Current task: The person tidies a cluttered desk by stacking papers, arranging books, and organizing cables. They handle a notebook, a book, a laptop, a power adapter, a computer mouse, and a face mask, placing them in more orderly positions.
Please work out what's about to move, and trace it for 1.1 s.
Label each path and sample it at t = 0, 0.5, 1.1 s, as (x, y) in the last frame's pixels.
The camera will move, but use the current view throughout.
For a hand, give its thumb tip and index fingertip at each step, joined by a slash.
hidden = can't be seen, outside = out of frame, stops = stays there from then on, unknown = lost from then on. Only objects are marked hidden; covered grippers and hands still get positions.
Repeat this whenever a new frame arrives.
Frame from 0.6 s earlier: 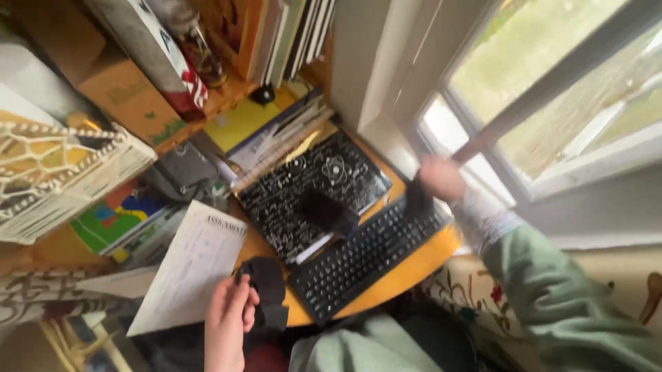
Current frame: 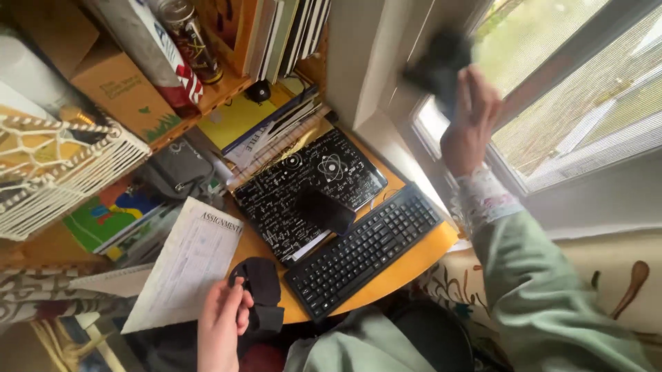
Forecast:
black cloth: (441, 66) (435, 99) (362, 238)
left hand: (237, 282)/(242, 284) (240, 288)/(243, 290) (244, 296)/(247, 296)
right hand: (450, 117)/(442, 86) (430, 130)/(423, 114) (380, 252)/(374, 240)

